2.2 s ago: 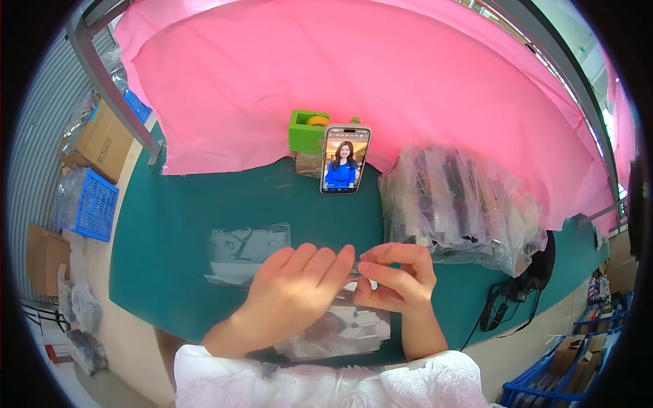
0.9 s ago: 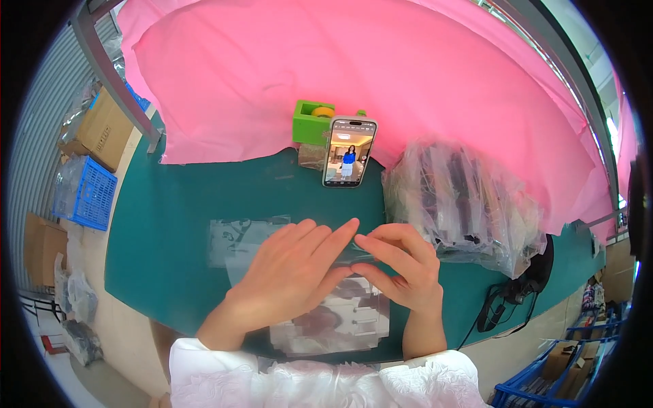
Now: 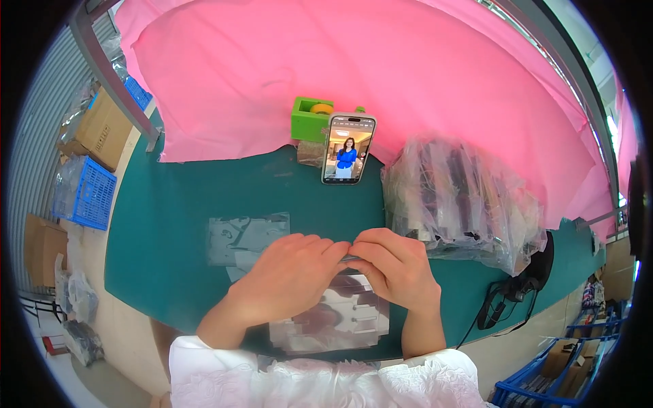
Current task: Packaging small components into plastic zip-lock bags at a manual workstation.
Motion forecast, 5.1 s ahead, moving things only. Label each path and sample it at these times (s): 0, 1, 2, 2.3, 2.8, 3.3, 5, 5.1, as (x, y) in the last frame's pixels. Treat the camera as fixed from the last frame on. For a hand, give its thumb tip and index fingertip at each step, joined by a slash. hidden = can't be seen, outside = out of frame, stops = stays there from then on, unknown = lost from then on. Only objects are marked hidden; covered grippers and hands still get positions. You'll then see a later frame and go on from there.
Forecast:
clear plastic packaging sleeve: (321, 261) (341, 254) (352, 253) (353, 253) (356, 251) (354, 251) (343, 268) (343, 268)
left hand: (338, 269)/(342, 247) (343, 269)/(347, 229) (334, 264)/(337, 236) (336, 267)/(340, 237) (330, 263)/(334, 239) (324, 266)/(325, 240) (339, 272)/(353, 243) (338, 271)/(351, 246)
right hand: (348, 262)/(353, 247) (364, 262)/(372, 240) (387, 250)/(397, 233) (387, 251)/(397, 234) (398, 250)/(408, 231) unknown

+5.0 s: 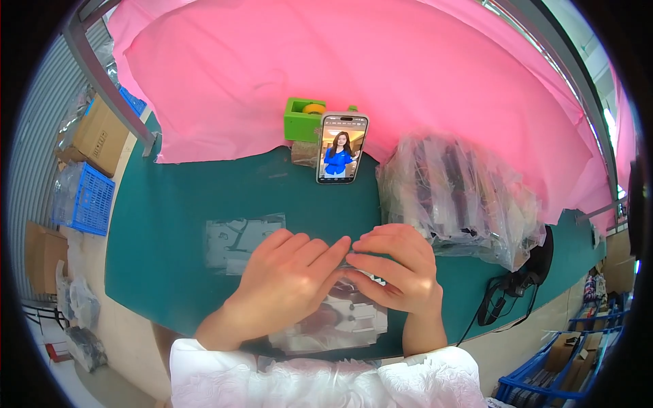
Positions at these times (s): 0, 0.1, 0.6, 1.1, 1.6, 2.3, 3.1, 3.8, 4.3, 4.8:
clear plastic packaging sleeve: (339, 267) (339, 267) (335, 266) (335, 265) (336, 268) (329, 275) (289, 270) (296, 289) (304, 294) (304, 257)
left hand: (335, 271)/(348, 242) (333, 270)/(346, 245) (332, 270)/(333, 261) (328, 271)/(330, 262) (327, 274)/(330, 265) (317, 281)/(323, 267) (231, 276)/(244, 245) (276, 301)/(304, 277) (282, 303)/(311, 278) (293, 264)/(306, 220)
right hand: (350, 271)/(354, 254) (348, 268)/(351, 256) (346, 264)/(349, 256) (343, 268)/(346, 253) (344, 275)/(349, 255) (345, 279)/(351, 263) (346, 207)/(342, 177) (336, 203)/(338, 162) (348, 177)/(361, 143) (329, 284)/(321, 277)

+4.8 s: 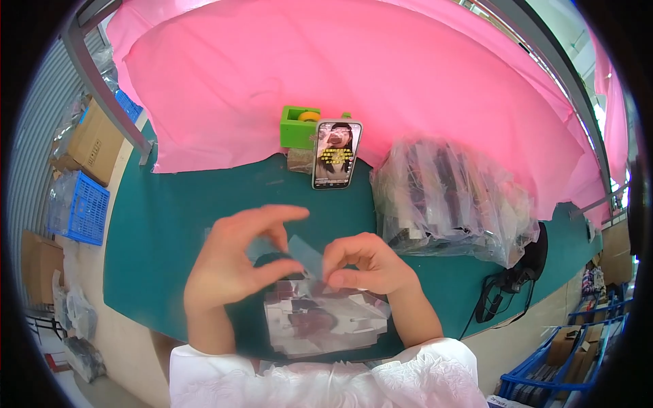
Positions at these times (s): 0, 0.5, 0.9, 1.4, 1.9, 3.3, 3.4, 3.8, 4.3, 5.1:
clear plastic packaging sleeve: (304, 260) (314, 266) (312, 260) (312, 266) (319, 274) (321, 281) (321, 285) (321, 283) (327, 283) (322, 279)
left hand: (294, 267)/(305, 224) (302, 266)/(320, 239) (320, 265)/(319, 219) (324, 274)/(323, 225) (327, 285)/(309, 266) (331, 298)/(320, 264) (331, 301)/(323, 262) (337, 295)/(337, 252) (331, 293)/(328, 269) (329, 295)/(320, 259)
right hand: (329, 285)/(321, 279) (338, 294)/(329, 267) (334, 270)/(327, 233) (343, 270)/(325, 241) (347, 280)/(331, 258) (342, 284)/(331, 262) (346, 283)/(335, 265) (351, 284)/(346, 256) (350, 282)/(343, 266) (356, 279)/(353, 263)

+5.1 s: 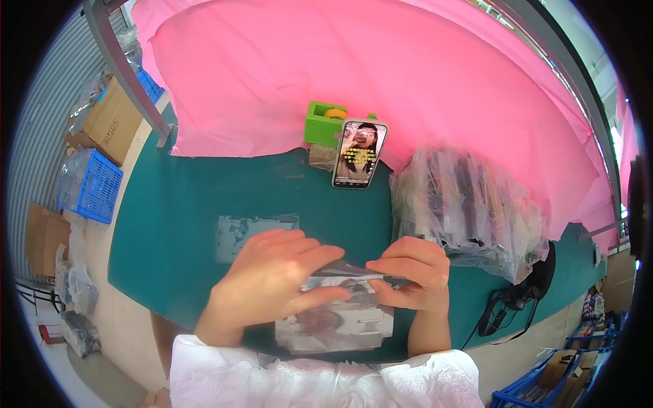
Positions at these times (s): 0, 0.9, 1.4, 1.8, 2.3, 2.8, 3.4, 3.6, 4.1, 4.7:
clear plastic packaging sleeve: (337, 277) (347, 292) (347, 282) (349, 279) (359, 273) (356, 274) (352, 261) (347, 253) (338, 251) (325, 257)
left hand: (342, 294)/(337, 257) (342, 298)/(340, 273) (339, 298)/(337, 284) (340, 293)/(346, 269) (354, 287)/(363, 258) (348, 282)/(351, 268) (333, 270)/(347, 238) (326, 257)/(335, 203) (347, 258)/(365, 228) (355, 261)/(371, 215)
right hand: (370, 280)/(370, 264) (367, 289)/(366, 275) (367, 285)/(364, 277) (364, 288)/(367, 267) (369, 280)/(374, 261) (359, 282)/(367, 264) (378, 268)/(381, 252) (387, 263)/(390, 234) (363, 265)/(374, 251) (370, 257)/(384, 224)

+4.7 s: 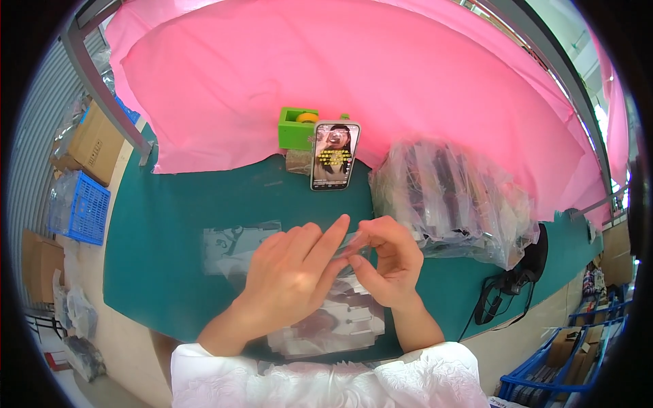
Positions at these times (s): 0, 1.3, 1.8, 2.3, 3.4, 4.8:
clear plastic packaging sleeve: (306, 261) (325, 261) (335, 263) (350, 265) (377, 263) (368, 246)
left hand: (337, 263)/(347, 216) (350, 268)/(352, 250) (357, 272)/(358, 249) (355, 266)/(358, 257) (345, 260)/(347, 254) (312, 249)/(318, 245)
right hand: (351, 257)/(361, 224) (366, 254)/(364, 244) (373, 253)/(373, 246) (387, 253)/(388, 245) (431, 235)/(432, 225) (444, 218)/(446, 190)

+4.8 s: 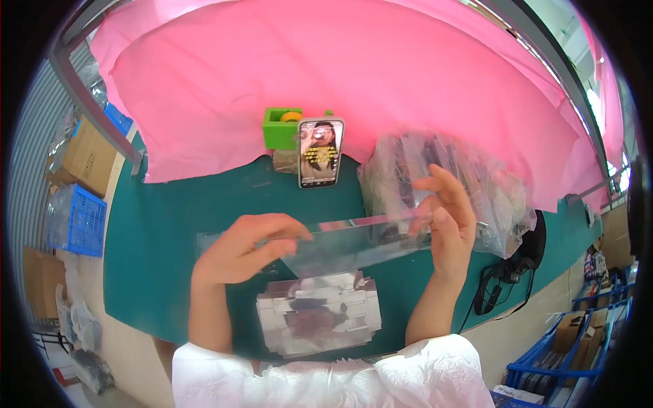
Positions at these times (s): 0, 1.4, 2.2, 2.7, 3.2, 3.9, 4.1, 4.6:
clear plastic packaging sleeve: (355, 243) (227, 236) (235, 252) (236, 260) (237, 260) (237, 261) (235, 258) (241, 250)
left hand: (299, 249)/(305, 244) (230, 265)/(230, 264) (247, 287)/(251, 279) (246, 289)/(253, 280) (247, 288)/(254, 280) (245, 287)/(252, 282) (247, 282)/(252, 276) (264, 291)/(264, 274)
right hand: (432, 210)/(432, 181) (280, 241)/(271, 237) (260, 244)/(251, 229) (239, 240)/(222, 232) (224, 244)/(213, 239) (213, 237)/(218, 227) (239, 213)/(239, 201) (327, 181)/(324, 156)

